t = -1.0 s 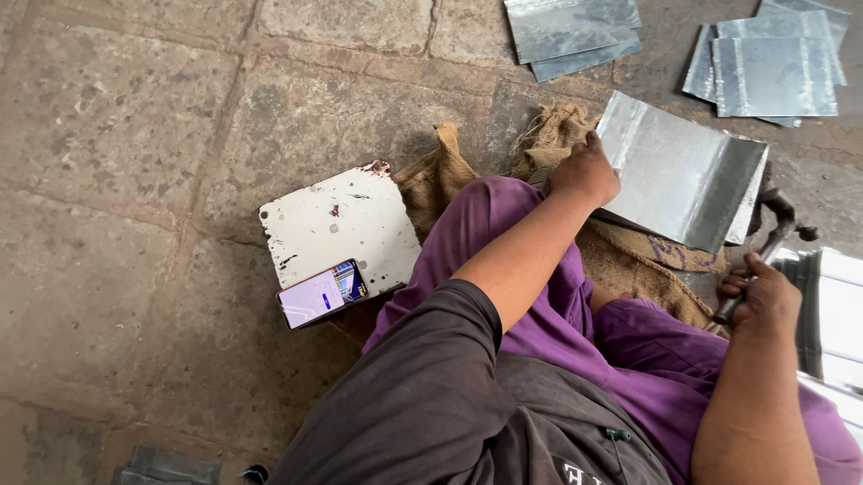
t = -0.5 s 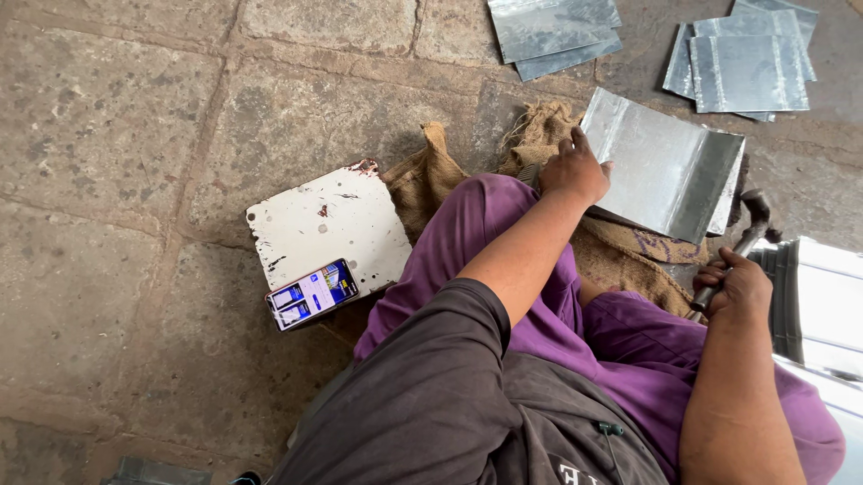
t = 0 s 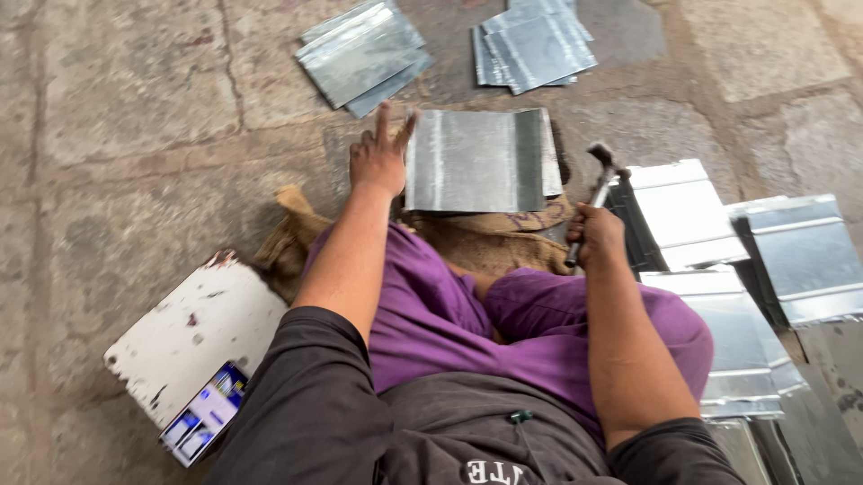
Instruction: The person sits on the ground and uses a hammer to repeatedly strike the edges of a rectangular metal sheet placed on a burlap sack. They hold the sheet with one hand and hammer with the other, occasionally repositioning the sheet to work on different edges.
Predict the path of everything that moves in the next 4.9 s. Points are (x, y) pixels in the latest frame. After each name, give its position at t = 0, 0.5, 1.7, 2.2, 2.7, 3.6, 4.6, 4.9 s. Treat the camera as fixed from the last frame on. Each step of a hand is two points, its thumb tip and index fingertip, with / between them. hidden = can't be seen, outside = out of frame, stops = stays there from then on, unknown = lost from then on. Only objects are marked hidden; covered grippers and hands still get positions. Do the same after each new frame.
rectangular galvanized metal sheet: (475, 160) (508, 162) (458, 164) (460, 166) (461, 166) (464, 169) (469, 170) (472, 166)
claw hammer: (593, 202) (591, 200) (620, 86) (549, 136) (575, 146) (665, 68) (706, 183) (625, 118)
left hand: (386, 156)/(412, 114) (434, 143)/(446, 143) (428, 158)/(382, 126) (430, 160)/(385, 129) (429, 161)/(386, 135) (431, 160)/(391, 152) (439, 158)/(399, 155) (439, 156)/(399, 152)
right hand: (580, 205)/(585, 209) (577, 202)/(579, 206) (598, 152)/(613, 137) (557, 166)/(557, 164) (576, 175)/(576, 167) (637, 139)/(660, 117) (655, 187)/(661, 183) (613, 174)/(630, 163)

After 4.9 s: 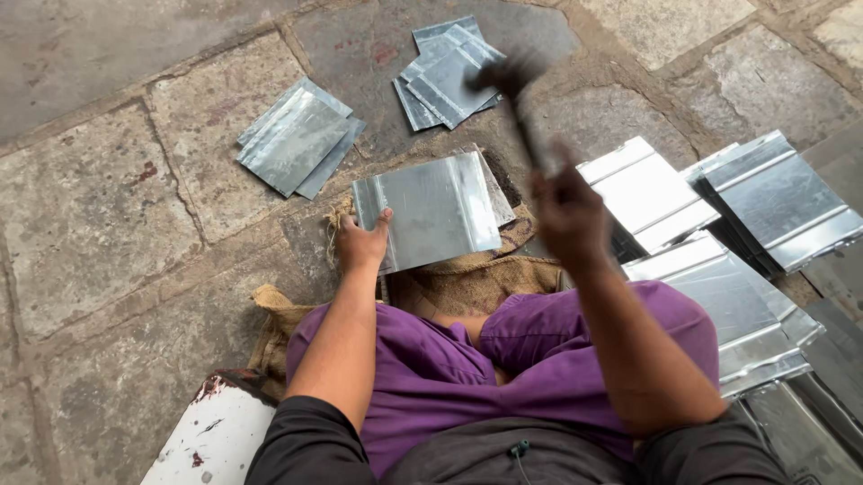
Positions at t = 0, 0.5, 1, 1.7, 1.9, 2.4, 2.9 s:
claw hammer: (526, 132) (496, 194) (567, 186) (488, 216) (559, 110) (495, 187) (490, 221)
right hand: (536, 183)/(549, 168) (516, 213)/(516, 196) (566, 209)/(558, 199) (511, 228)/(511, 216) (560, 180)/(570, 164) (514, 223)/(516, 209) (517, 236)/(515, 222)

